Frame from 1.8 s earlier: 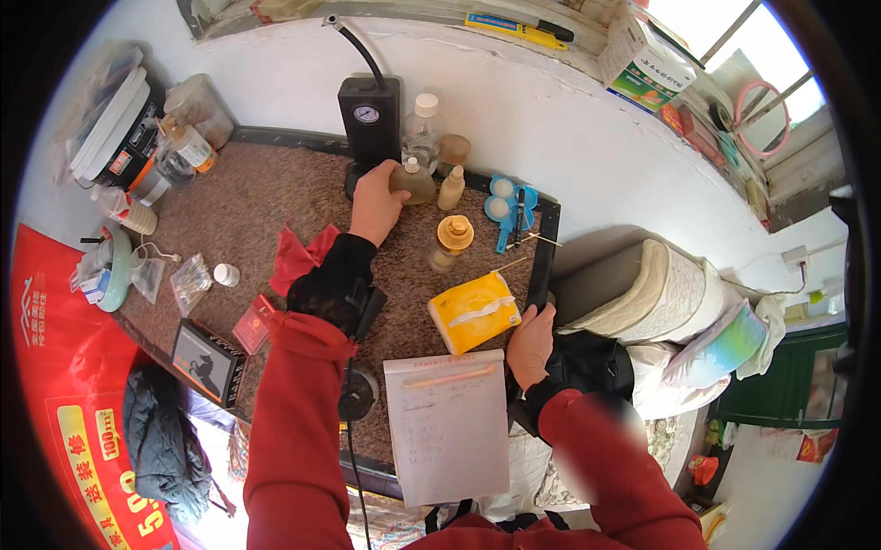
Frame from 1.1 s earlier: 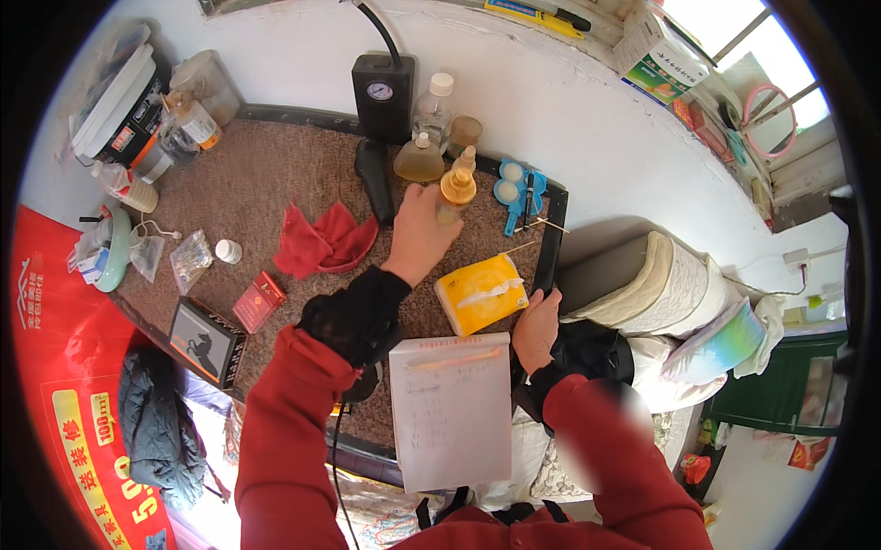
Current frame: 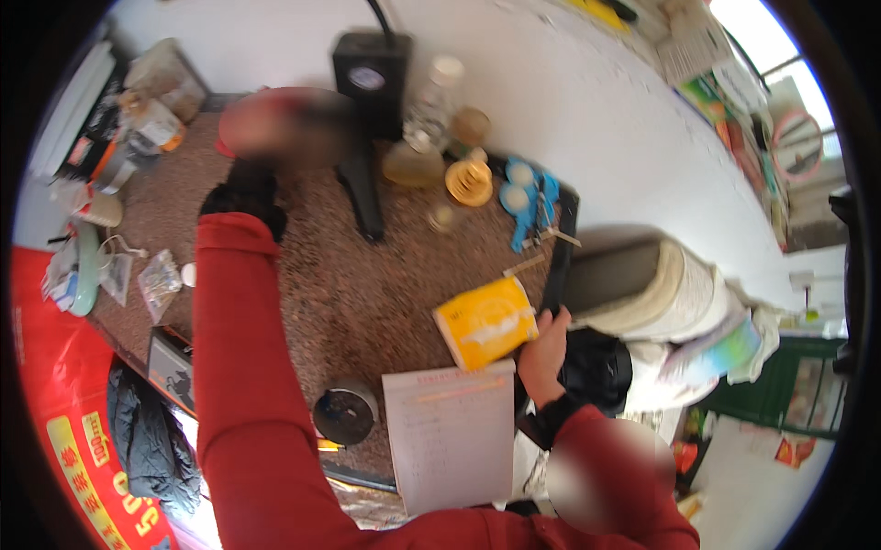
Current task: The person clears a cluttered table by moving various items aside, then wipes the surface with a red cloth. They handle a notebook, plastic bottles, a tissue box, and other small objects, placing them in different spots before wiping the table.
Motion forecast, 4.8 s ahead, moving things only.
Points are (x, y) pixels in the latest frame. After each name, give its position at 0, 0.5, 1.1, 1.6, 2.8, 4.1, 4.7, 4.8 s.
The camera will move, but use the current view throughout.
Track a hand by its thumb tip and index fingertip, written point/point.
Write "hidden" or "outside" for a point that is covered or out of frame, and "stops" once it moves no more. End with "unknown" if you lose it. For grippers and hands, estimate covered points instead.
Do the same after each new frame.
red cloth: (268, 121) (304, 220) (298, 241) (298, 241) (298, 241) (298, 241) (341, 366) (321, 350)
yellow tissue pack: (486, 323) (486, 323) (400, 264) (300, 158) stops
white notepad: (450, 436) (450, 436) (450, 436) (450, 436) (488, 369) (481, 367) stops
light wooden pencil: (454, 392) (454, 392) (454, 392) (454, 392) (468, 324) hidden hidden hidden
bunch of lighters: (328, 443) (328, 443) (328, 443) (328, 443) hidden (311, 394) (317, 398) (320, 396)
left hand: (296, 107)/(273, 87) (335, 252)/(322, 211) (380, 294)/(373, 229) (405, 338)/(404, 310) (423, 296)/(425, 267) (326, 390)/(305, 380) (329, 394)/(312, 383) (327, 393)/(313, 380)
right hand: (545, 313)/(560, 307) (541, 304)/(551, 305) (539, 300)/(550, 301) (537, 301)/(548, 306) (566, 369)/(556, 354) (361, 310)/(333, 283) (303, 360)/(281, 344) (253, 353)/(221, 321)

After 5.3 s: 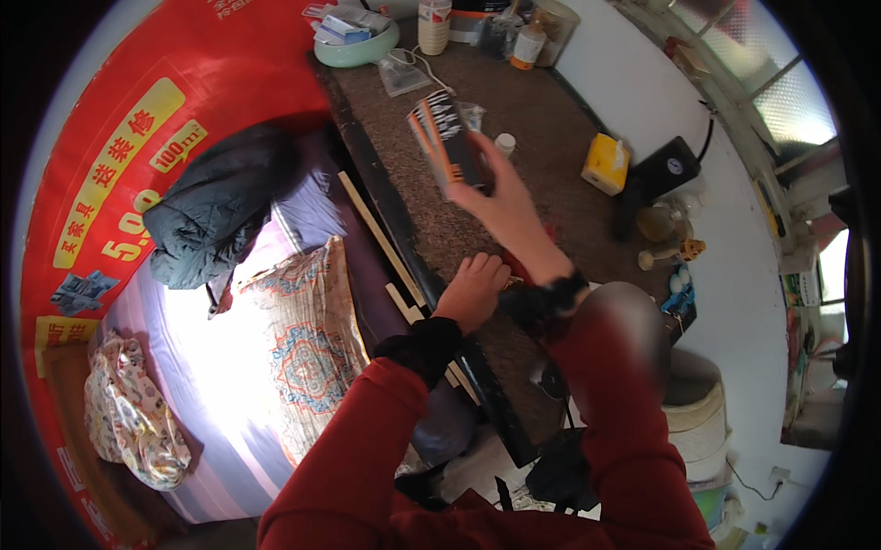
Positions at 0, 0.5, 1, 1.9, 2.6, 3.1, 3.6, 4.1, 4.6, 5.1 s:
bunch of lighters: (511, 280) (495, 277) (534, 464) (514, 450) (508, 447) (489, 443) (488, 444) (415, 381) (410, 261) (451, 142)
black Dark Horse box: (450, 144) (662, 327) (585, 441) (570, 436) (549, 436) (537, 428) (536, 444) (499, 429) (605, 436) (599, 482)
bag of cotton swabs: (471, 117) (471, 117) (471, 117) (471, 117) (471, 117) (471, 117) (471, 117) (471, 117) (471, 117) (451, 114)
left hand: (498, 290)/(505, 274) (493, 278)/(488, 265) (538, 456)/(545, 452) (517, 454)/(515, 437) (511, 445)/(505, 448) (495, 441)/(494, 446) (494, 442)/(495, 448) (430, 381)/(434, 383) (430, 272)/(419, 268) (432, 151)/(443, 132)
right hand: (451, 191)/(474, 136) (688, 377)/(672, 337) (555, 475)/(602, 450) (597, 476)/(592, 450) (556, 488)/(575, 458) (513, 464)/(566, 441) (511, 485)/(566, 441) (494, 478)/(536, 423) (597, 473)/(623, 444) (587, 512)/(613, 495)

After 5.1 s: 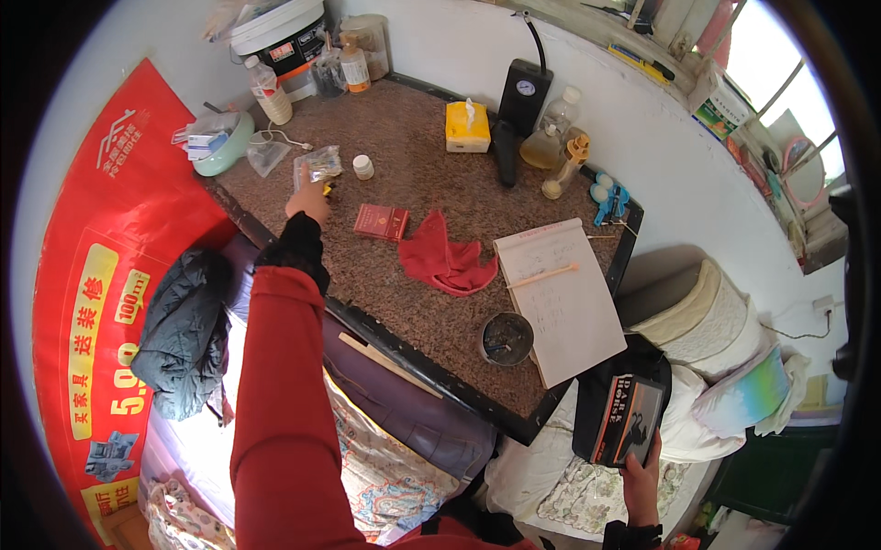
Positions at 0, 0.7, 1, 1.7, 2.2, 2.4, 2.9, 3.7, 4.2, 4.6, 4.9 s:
bunch of lighters: (328, 188) (326, 210) (469, 232) (409, 288) (360, 288) (375, 273) (378, 263) (371, 272) (375, 274) (377, 275) (386, 280)
black Dark Horse box: (628, 421) (612, 405) (616, 409) (585, 310) (574, 304) stops
bag of cotton swabs: (317, 165) (331, 175) (494, 192) (551, 269) hidden hidden hidden hidden hidden hidden hidden
long wooden strip: (390, 364) (390, 364) hidden hidden hidden hidden hidden (322, 397) (473, 509) hidden hidden
left hand: (319, 204)/(321, 183) (320, 228)/(320, 180) (456, 242)/(477, 190) (421, 304)/(411, 285) (370, 296)/(357, 282) (380, 284)/(369, 266) (382, 277)/(372, 261) (372, 277)/(366, 262) (372, 276)/(362, 263) (378, 288)/(370, 268) (385, 293)/(376, 271)
right hand: (630, 456)/(652, 425) (617, 439)/(636, 405) (620, 446)/(636, 411) (603, 347)/(606, 325) (524, 377)/(547, 332) (496, 364)/(506, 313) (442, 471)/(440, 455) (357, 434)/(359, 405) (447, 467)/(444, 451) (434, 437)/(419, 425) (439, 267)/(446, 248)

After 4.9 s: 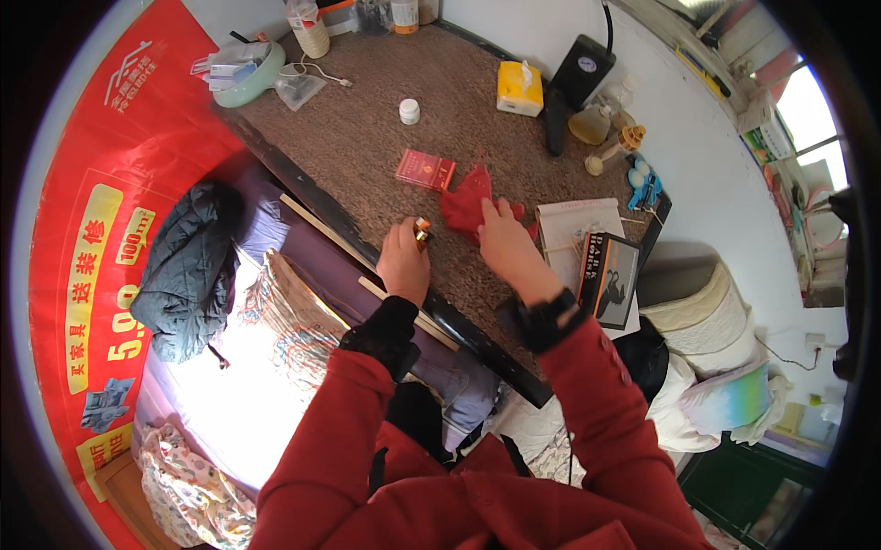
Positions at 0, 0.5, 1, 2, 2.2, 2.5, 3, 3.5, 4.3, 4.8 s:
red cloth: (475, 206) (440, 238) (441, 218) (462, 39) (435, 44) (425, 82) (438, 138) stops
bunch of lighters: (421, 230) (361, 211) (340, 158) (338, 176) (339, 173) (340, 168) (344, 165) stops
red cigarette pack: (425, 169) (416, 167) (508, 158) stops
plastic bottle with red label: (308, 27) (308, 27) (308, 27) (308, 27) (308, 27) (308, 27) (308, 27) (308, 27) (327, 18) (344, 8)
left hand: (418, 243)/(413, 219) (369, 216)/(355, 198) (334, 169)/(332, 151) (333, 187)/(332, 164) (333, 187)/(332, 163) (335, 182)/(332, 160) (338, 177)/(335, 158) (342, 175)/(339, 158) (343, 181)/(339, 160) (343, 182)/(338, 161)
right hand: (480, 224)/(487, 206) (428, 184)/(421, 167) (450, 256)/(443, 212) (446, 47)/(460, 31) (421, 60)/(423, 43) (425, 100)/(416, 85) (436, 147)/(433, 119) (432, 80)/(429, 54) (319, 27)/(343, 7) (325, 43)/(345, 17)

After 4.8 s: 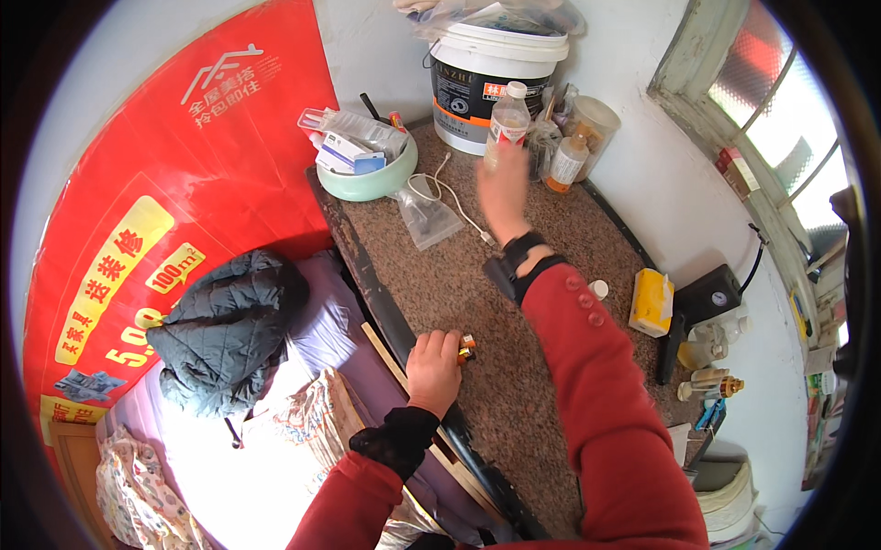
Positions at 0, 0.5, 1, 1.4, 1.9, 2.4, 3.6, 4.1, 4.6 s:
red cloth: (582, 365) (582, 365) (582, 365) (575, 315) (539, 241) (517, 291) (433, 195) (399, 271) (508, 290)
bunch of lighters: (465, 348) (462, 345) (460, 342) (458, 340) (460, 343) (463, 345) (466, 347) (465, 342) (386, 247)
white USB cable: (445, 191) (472, 198) (456, 180) stops
right hand: (471, 167)/(501, 143) (476, 219)/(485, 215) (604, 289)/(609, 285) (571, 302)/(568, 289) (528, 234)/(527, 221) (497, 303)/(499, 294) (448, 206)/(440, 186) (421, 281)/(396, 262) (511, 312)/(506, 282)

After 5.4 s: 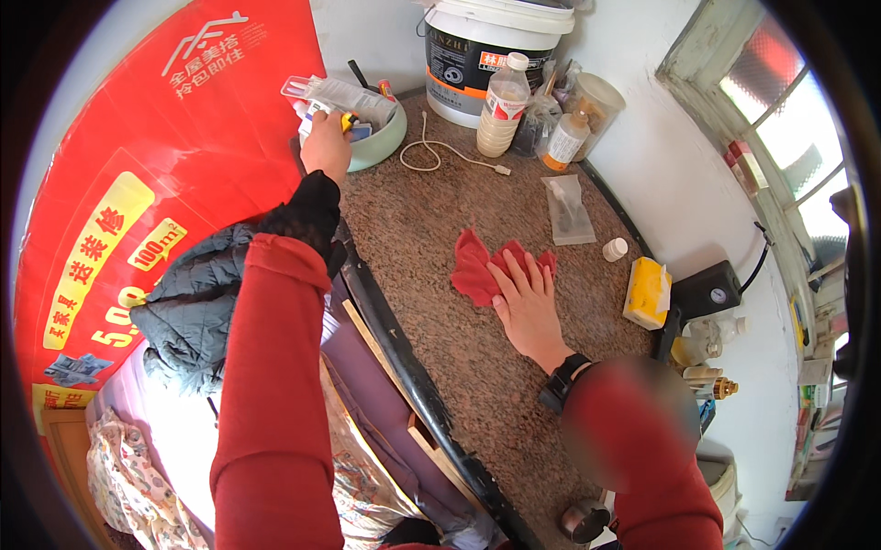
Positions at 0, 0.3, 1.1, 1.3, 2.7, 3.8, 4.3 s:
bunch of lighters: (347, 122) (305, 82) (343, 287) (347, 284) (355, 305) (359, 324) (391, 279)
blue-backed card: hidden (341, 95) (408, 281) (414, 279) (410, 311) (411, 314) (431, 348)
white ID cards: hidden hidden (402, 254) (407, 249) (422, 291) (391, 281) (407, 287)
left hand: (348, 131)/(340, 119) (323, 93)/(311, 88) (375, 283)/(367, 277) (381, 281)/(373, 275) (386, 314)/(374, 293) (378, 330)/(374, 317) (390, 291)/(397, 268)

